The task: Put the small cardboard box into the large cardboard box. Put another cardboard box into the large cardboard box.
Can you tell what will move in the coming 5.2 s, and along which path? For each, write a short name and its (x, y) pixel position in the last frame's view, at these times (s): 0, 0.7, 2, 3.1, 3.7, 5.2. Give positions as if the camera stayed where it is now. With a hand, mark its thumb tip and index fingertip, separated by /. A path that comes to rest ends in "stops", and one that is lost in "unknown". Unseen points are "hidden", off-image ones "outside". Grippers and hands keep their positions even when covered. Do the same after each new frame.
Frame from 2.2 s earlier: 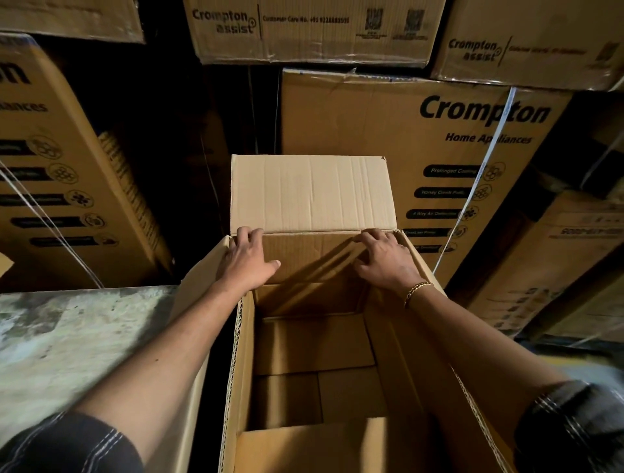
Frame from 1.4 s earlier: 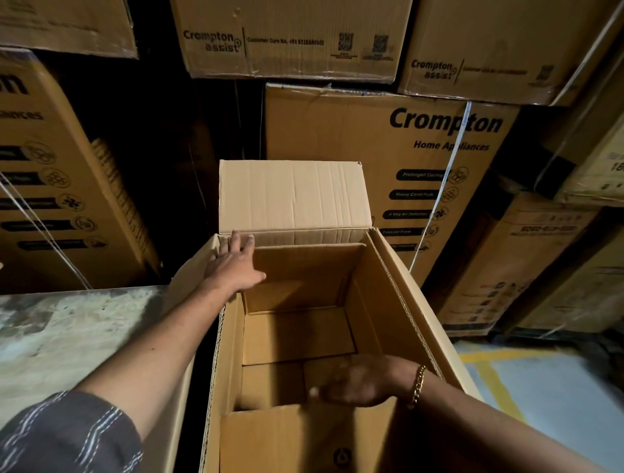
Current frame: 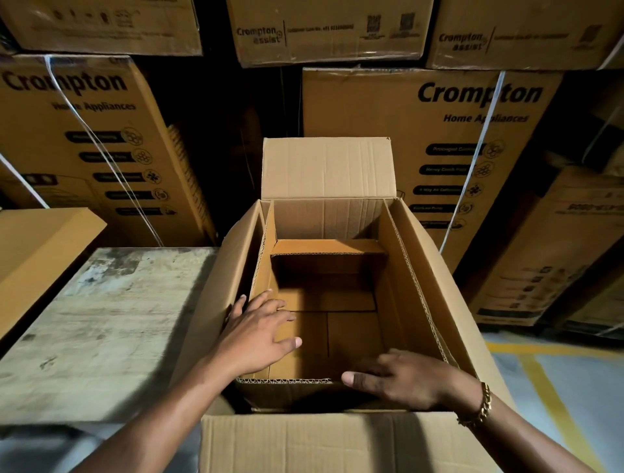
open orange-brown cardboard box: (336, 307) (330, 307) (328, 309) (319, 319) (319, 319) hidden
left hand: (302, 335)/(298, 314) (297, 321)/(289, 301) (298, 299)/(295, 288) (261, 301)/(244, 261) outside outside
right hand: (344, 374)/(349, 382) (335, 371)/(355, 395) (322, 355)/(332, 368) (322, 304)/(329, 262) outside/(37, 251) outside

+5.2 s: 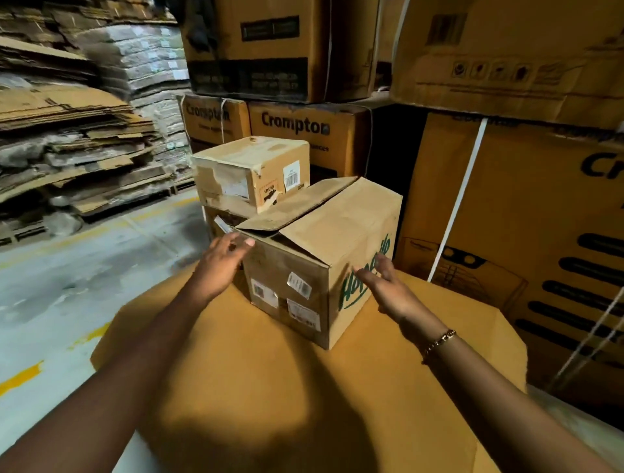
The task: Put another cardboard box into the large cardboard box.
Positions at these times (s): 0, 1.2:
Happilo cardboard box with shipping labels: (320, 258) (342, 282)
left hand: (254, 239)/(242, 235) (278, 268)/(286, 284)
right hand: (354, 265)/(377, 247) (375, 290)/(394, 291)

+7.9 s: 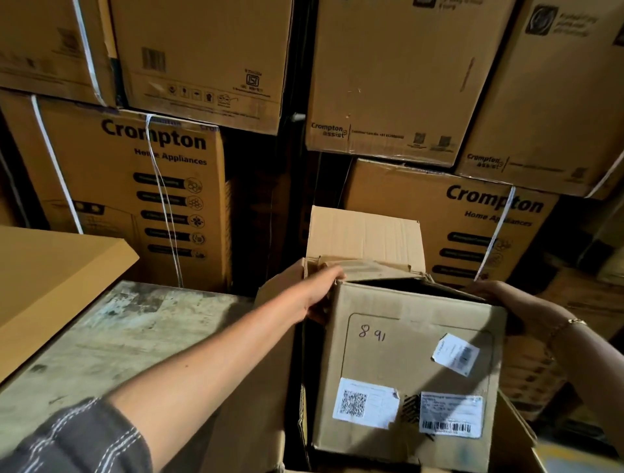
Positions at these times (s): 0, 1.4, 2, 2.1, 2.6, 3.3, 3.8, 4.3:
open orange-brown cardboard box: (400, 449) (400, 449) (400, 449) (400, 449) (400, 449) (363, 413) (374, 420) (374, 437)
Happilo cardboard box with shipping labels: (405, 361) (418, 330) (424, 302) (420, 302) (416, 268) (407, 284) (410, 304) (396, 344)
left hand: (346, 272)/(346, 287) (401, 265)/(362, 244) (402, 257)/(369, 230) (399, 263)/(360, 224) (387, 216)/(363, 197) (375, 227)/(349, 209) (374, 250)/(349, 228) (365, 308)/(340, 287)
right hand: (463, 290)/(467, 309) (483, 259)/(467, 274) (494, 253)/(485, 251) (490, 252)/(483, 250) (463, 334)/(462, 337) (368, 398)/(361, 385) (381, 433)/(379, 419) (482, 329)/(464, 337)

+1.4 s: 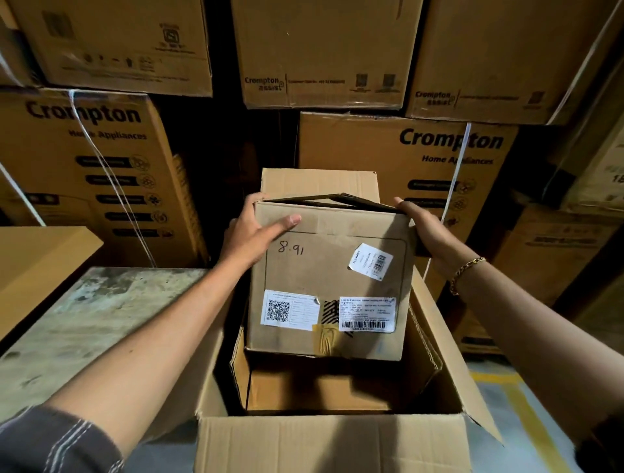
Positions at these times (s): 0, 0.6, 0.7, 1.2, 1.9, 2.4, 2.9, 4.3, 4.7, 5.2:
open orange-brown cardboard box: (331, 375) (331, 375) (331, 375) (331, 375) (303, 362) (293, 366) (292, 381) stops
Happilo cardboard box with shipping labels: (331, 278) (336, 250) (333, 250) (329, 216) (324, 234) (324, 254) (315, 294) (303, 303) (294, 300) (306, 302)
left hand: (299, 214)/(270, 198) (299, 205)/(277, 182) (300, 213)/(268, 177) (287, 165)/(268, 148) (280, 179)/(260, 164) (281, 203)/(259, 183) (276, 262)/(261, 245) (274, 299)/(271, 263) (190, 303)/(191, 266) (254, 311)/(264, 295)
right hand: (394, 198)/(387, 217) (400, 191)/(401, 191) (396, 190)/(400, 190) (351, 275)/(351, 277) (305, 348)/(304, 337) (295, 377)/(297, 365) (395, 270)/(388, 281) (296, 341)/(324, 301) (366, 315)/(373, 269) (356, 334)/(360, 314)

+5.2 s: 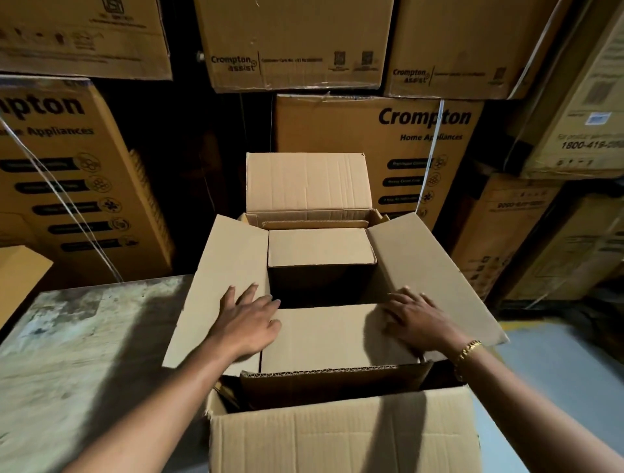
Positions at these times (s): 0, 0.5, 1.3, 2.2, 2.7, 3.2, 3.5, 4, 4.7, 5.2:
Happilo cardboard box with shipping labels: (327, 297) (315, 307) (333, 315) (320, 303) (321, 297) (321, 300) (325, 316) (333, 322) (327, 313) (327, 313)
left hand: (276, 315)/(279, 297) (279, 312)/(280, 319) (293, 276)/(271, 247) (285, 243)/(275, 213) (282, 247)/(269, 219) (305, 332)/(286, 301) (292, 406)/(266, 336) (305, 402)/(270, 340) (272, 360)/(240, 325) (158, 338)/(117, 278)
right hand: (384, 321)/(380, 300) (392, 345)/(380, 345) (330, 319)/(334, 288) (339, 235)/(348, 209) (342, 252)/(345, 244) (401, 352)/(389, 337) (420, 386)/(425, 318) (430, 379)/(422, 315) (447, 321)/(444, 281) (347, 271)/(350, 218)

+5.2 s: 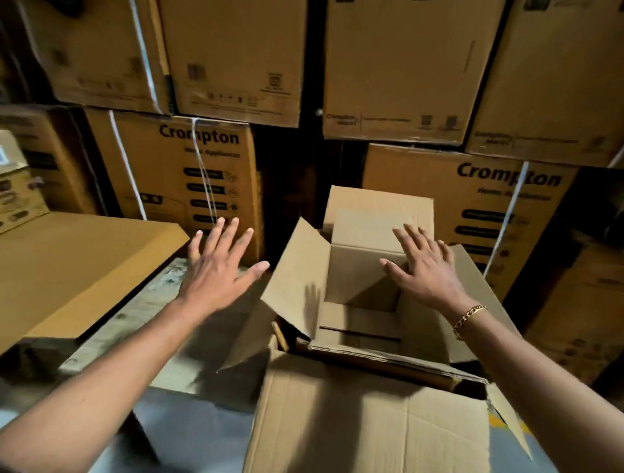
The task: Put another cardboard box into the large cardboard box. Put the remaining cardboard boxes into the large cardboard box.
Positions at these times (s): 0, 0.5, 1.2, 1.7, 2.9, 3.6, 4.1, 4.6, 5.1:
small cream box with torn surface: (8, 153) (8, 153) (8, 153) (8, 153) (13, 178) (46, 196) (62, 260) (63, 265) (69, 271)
left hand: (263, 261)/(249, 228) outside outside outside outside outside outside outside outside
right hand: (383, 258)/(396, 227) (146, 211)/(169, 178) outside outside outside outside outside outside outside

